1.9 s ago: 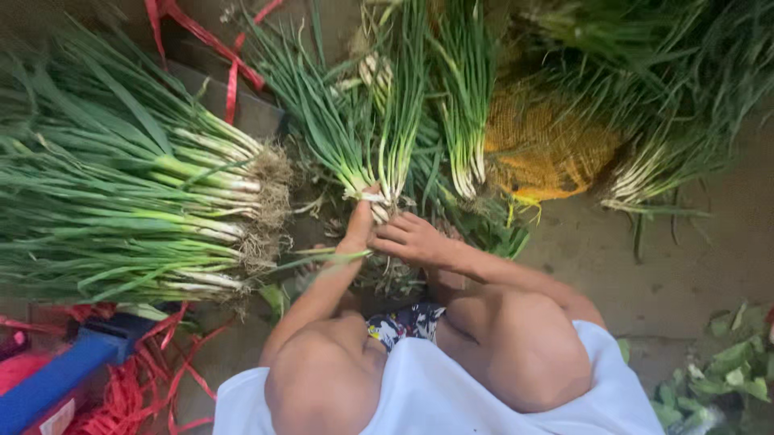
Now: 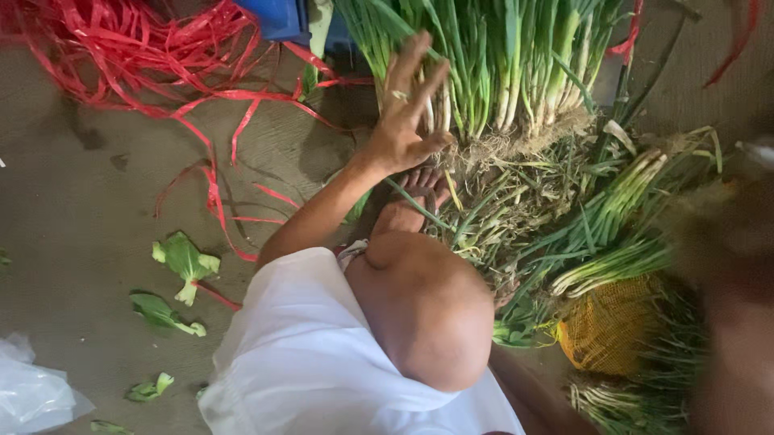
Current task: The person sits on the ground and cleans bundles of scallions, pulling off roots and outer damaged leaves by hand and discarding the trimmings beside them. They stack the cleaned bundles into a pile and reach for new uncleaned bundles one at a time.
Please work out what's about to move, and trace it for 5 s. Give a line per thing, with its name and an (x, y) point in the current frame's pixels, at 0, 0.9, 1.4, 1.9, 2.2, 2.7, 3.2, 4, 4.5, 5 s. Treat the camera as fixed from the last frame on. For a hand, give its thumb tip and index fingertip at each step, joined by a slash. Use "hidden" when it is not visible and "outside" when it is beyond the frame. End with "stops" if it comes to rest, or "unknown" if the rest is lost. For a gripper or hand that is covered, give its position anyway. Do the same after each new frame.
bunch of scallions: (405, 48) (448, 56) (443, 107) stops
bunch of scallions: (619, 265) (619, 265) (619, 265) (574, 284) (584, 305) (545, 244) (538, 241) (529, 235) (532, 230) (523, 223)
left hand: (446, 138)/(440, 60) (443, 50)/(455, 20) (372, 55)/outside (397, 188)/(401, 171) (444, 205)/(452, 191) (508, 256)/(512, 245) (494, 278)/(506, 267) (499, 261)/(502, 254) (488, 255)/(488, 250) (494, 236)/(493, 235)
right hand: (694, 171)/outside (393, 135)/(452, 85) (433, 194)/(475, 151) (518, 293)/(569, 301) (558, 317)/(565, 304) (524, 280)/(525, 270) (529, 271)/(531, 265) (488, 309)/(484, 303) (528, 262)/(544, 248) (485, 279)/(489, 270)

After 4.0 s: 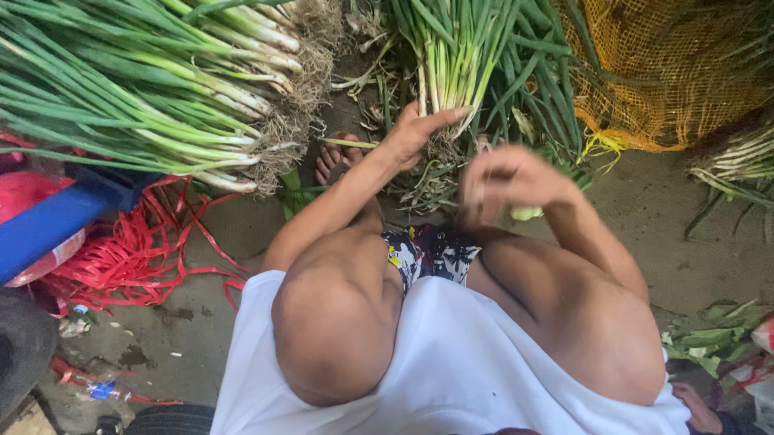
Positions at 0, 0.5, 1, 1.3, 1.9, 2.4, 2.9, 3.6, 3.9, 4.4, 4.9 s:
bunch of scallions: (457, 58) (450, 52) (448, 50) (455, 51) (452, 46) (449, 48) (453, 39) (454, 36) (454, 32) (465, 35) (460, 25)
left hand: (459, 114)/(465, 99) (448, 118)/(452, 109) (436, 94)/(446, 89) (447, 97)/(448, 96) (452, 114)/(457, 99) (444, 110)/(454, 96) (466, 114)/(451, 82) (462, 115)/(461, 95) (460, 114)/(461, 94) (456, 105)/(452, 77) (461, 101)/(451, 69)
right hand: (467, 180)/(459, 179) (479, 87)/(480, 55) (453, 148)/(445, 139) (439, 243)/(433, 242) (500, 61)/(503, 30) (486, 55)/(488, 69) (466, 61)/(476, 39) (477, 33)/(492, 8) (476, 28)/(486, 3) (446, 112)/(444, 101) (437, 196)/(434, 192)

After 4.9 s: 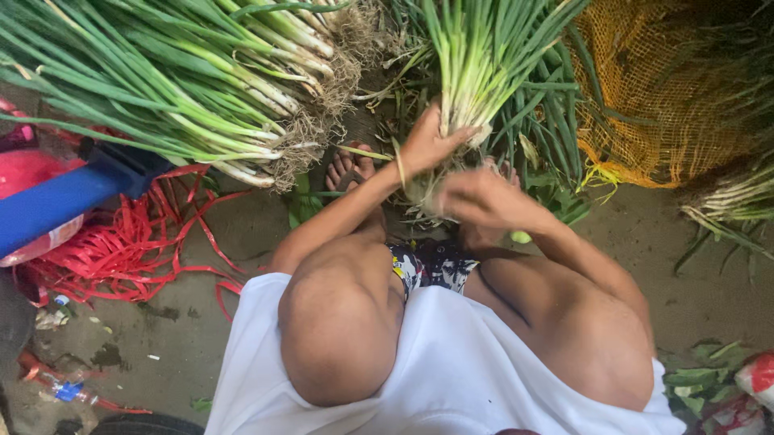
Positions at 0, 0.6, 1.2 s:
left hand: (472, 127)/(464, 97) (463, 133)/(460, 101) (446, 102)/(464, 94)
right hand: (446, 213)/(443, 209) (464, 59)/(465, 45) (443, 255)/(439, 248)

